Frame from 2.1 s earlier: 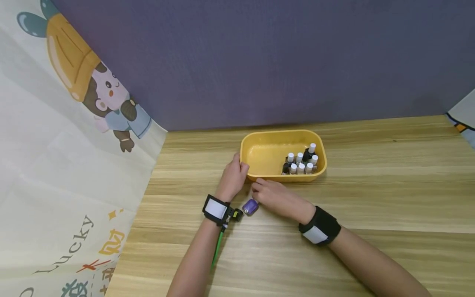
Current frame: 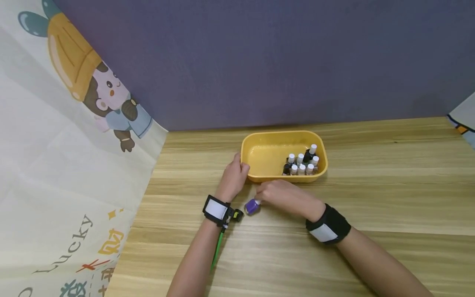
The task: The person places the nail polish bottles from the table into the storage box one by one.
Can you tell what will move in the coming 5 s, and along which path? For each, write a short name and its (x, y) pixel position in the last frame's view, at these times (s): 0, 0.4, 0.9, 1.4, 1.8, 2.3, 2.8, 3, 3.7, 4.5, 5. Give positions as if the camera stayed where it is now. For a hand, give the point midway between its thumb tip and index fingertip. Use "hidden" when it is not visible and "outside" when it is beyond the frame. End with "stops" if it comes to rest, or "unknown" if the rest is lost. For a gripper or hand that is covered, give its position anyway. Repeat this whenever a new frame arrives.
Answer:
purple nail polish bottle: (253, 206) (256, 203) (257, 200) (256, 197) (254, 195) (255, 191) (252, 187) (252, 185) (259, 177) (264, 171) (266, 169)
right hand: (262, 203) (262, 202) (264, 198) (262, 199) (260, 195) (261, 191) (261, 187) (262, 185) (268, 179) (273, 172) (275, 170)

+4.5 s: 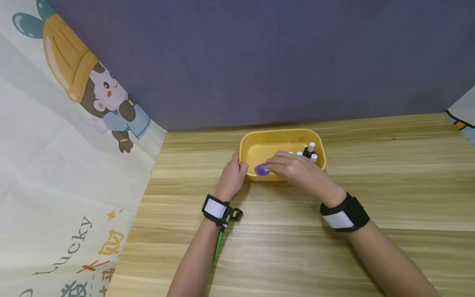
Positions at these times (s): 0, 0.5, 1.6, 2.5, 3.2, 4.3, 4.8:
purple nail polish bottle: (263, 170) (264, 168) (272, 162) (278, 158) (279, 159) (281, 160) (283, 160)
right hand: (272, 171) (273, 169) (280, 162) (288, 157) stops

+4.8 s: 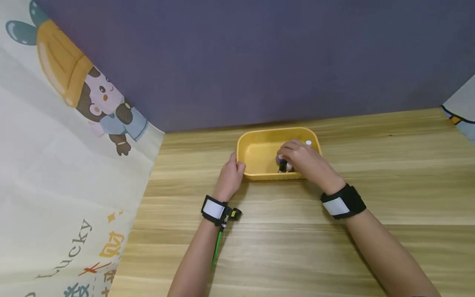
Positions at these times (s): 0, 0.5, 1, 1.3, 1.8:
left hand: (242, 157) (242, 157) (242, 156) (241, 156) (233, 150)

